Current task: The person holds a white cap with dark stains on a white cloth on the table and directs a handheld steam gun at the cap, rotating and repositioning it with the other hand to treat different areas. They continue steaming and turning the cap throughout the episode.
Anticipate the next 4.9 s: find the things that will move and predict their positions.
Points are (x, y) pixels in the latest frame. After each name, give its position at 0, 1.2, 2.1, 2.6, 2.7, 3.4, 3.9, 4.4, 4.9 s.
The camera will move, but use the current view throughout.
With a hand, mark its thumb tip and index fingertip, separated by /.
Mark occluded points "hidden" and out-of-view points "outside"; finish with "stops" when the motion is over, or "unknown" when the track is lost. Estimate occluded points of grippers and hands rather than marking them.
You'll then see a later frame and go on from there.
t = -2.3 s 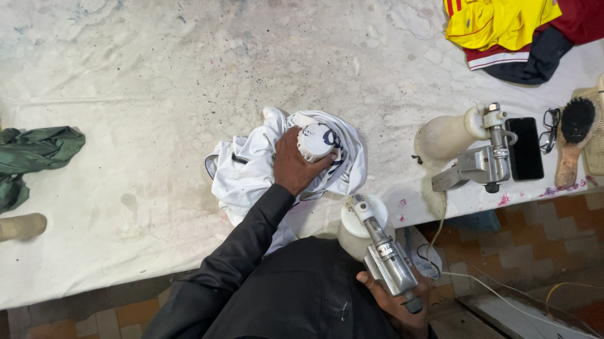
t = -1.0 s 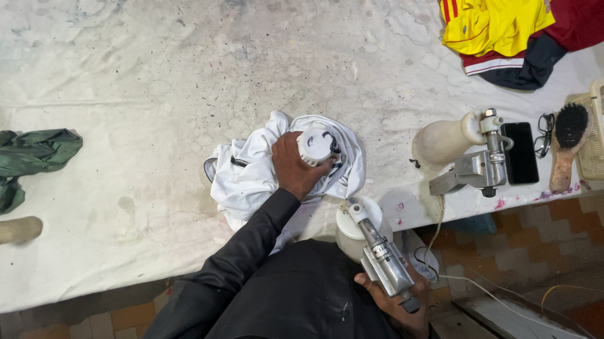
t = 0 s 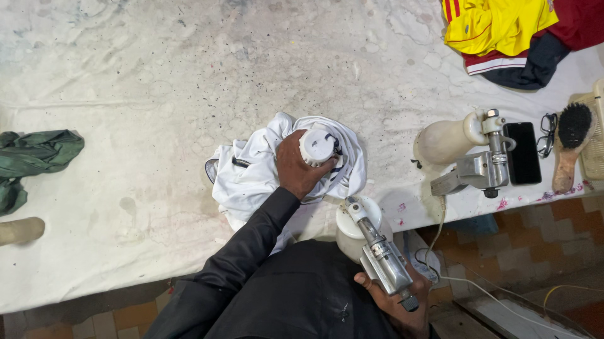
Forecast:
left hand: (334, 163)/(307, 132) (334, 165)/(304, 133) (333, 162)/(300, 132) (334, 159)/(289, 132) (332, 160)/(290, 133) (320, 169)/(283, 125) (325, 166)/(298, 122) (337, 161)/(295, 130) (332, 167)/(317, 121)
right hand: (355, 275)/(380, 254) (360, 275)/(390, 260) (363, 277)/(375, 268) (353, 282)/(374, 259) (354, 278)/(377, 257) (360, 283)/(392, 270) (348, 283)/(376, 260) (359, 294)/(388, 270) (356, 285)/(382, 265)

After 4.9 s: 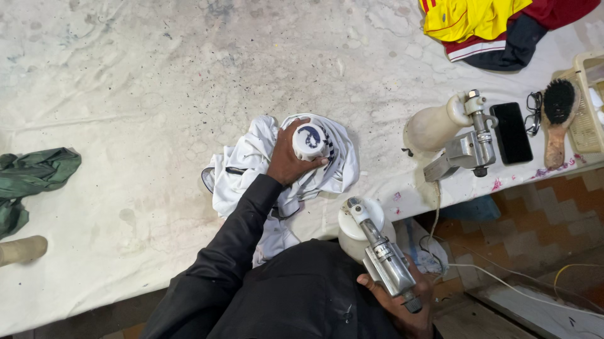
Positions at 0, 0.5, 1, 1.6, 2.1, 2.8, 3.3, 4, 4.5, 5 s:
metal spray gun with white bottle: (377, 250) (376, 246) (378, 241) (380, 231) (377, 228) (379, 238) (382, 239) (377, 234) stops
left hand: (327, 164)/(308, 121) (329, 158)/(295, 128) (329, 160)/(296, 128) (329, 163)/(296, 132) (330, 165)/(299, 134) (328, 166)/(302, 126) (326, 166)/(295, 125) (329, 168)/(297, 132) (329, 167)/(298, 134) (330, 164)/(301, 128)
right hand: (359, 278)/(384, 256) (361, 272)/(379, 253) (365, 269)/(381, 250) (369, 268)/(366, 258) (367, 259)/(383, 237) (365, 270)/(386, 245) (370, 275)/(376, 265) (367, 264)/(377, 249) (368, 266)/(371, 255) (363, 263)/(385, 239)

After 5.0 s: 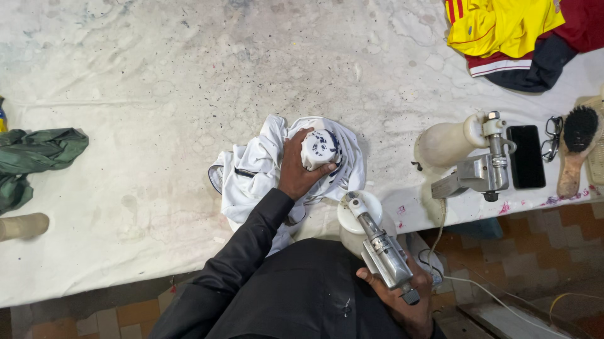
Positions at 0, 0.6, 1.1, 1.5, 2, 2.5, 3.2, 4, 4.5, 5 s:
left hand: (336, 169)/(310, 129) (332, 169)/(307, 130) (335, 168)/(306, 132) (334, 168)/(303, 132) (316, 168)/(304, 134) (321, 174)/(298, 132) (325, 176)/(301, 133) (324, 178)/(304, 134) (312, 172)/(290, 134) (305, 176)/(287, 128)
right hand: (359, 272)/(384, 250) (358, 273)/(381, 249) (359, 276)/(378, 265) (357, 278)/(377, 259) (359, 274)/(374, 265) (357, 278)/(375, 255) (360, 272)/(380, 255) (359, 278)/(367, 270) (355, 281)/(355, 272) (361, 273)/(365, 265)

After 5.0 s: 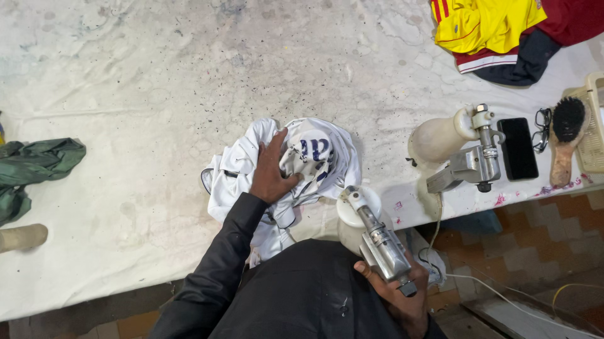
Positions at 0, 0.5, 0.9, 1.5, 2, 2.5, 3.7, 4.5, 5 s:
left hand: (303, 177)/(283, 130) (325, 172)/(305, 133) (323, 173)/(301, 132) (323, 174)/(299, 138) (327, 171)/(301, 131) (328, 172)/(303, 135) (320, 174)/(292, 129) (319, 171)/(296, 129) (323, 174)/(304, 137)
right hand: (362, 271)/(366, 262) (359, 268)/(379, 250) (368, 275)/(365, 266) (359, 265)/(373, 247) (359, 267)/(379, 243) (360, 263)/(378, 240) (359, 271)/(378, 250) (357, 268)/(376, 246) (359, 266)/(375, 244)

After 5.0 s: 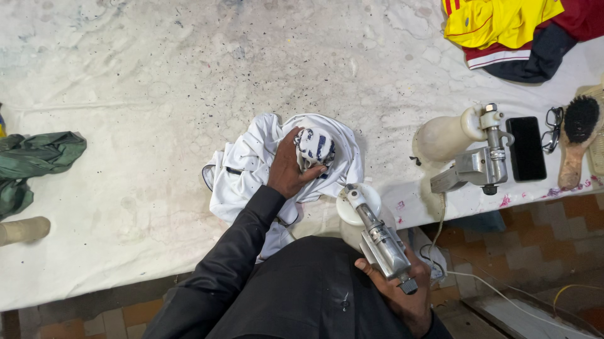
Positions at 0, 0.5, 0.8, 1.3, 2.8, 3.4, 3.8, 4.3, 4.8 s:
white jersey with dark lettering: (283, 173) (283, 173) (283, 173) (282, 173) (280, 174) (290, 185) stops
metal spray gun with white bottle: (374, 235) (373, 233) (375, 232) (366, 236) (412, 186) (412, 186) (412, 186) (409, 182) (409, 244)
left hand: (324, 170)/(306, 133) (325, 170)/(297, 129) (324, 168)/(299, 131) (320, 167)/(293, 136) (279, 158)/(278, 154) (278, 208)/(270, 198) (338, 165)/(303, 120) (335, 161)/(293, 111) (336, 157)/(304, 120)
right hand: (359, 265)/(376, 243) (365, 266)/(366, 257) (359, 267)/(368, 255) (353, 264)/(375, 244) (336, 141)/(343, 121) (368, 117)/(381, 102) (365, 204)/(368, 196) (386, 195)/(393, 187) (399, 273)/(417, 243)

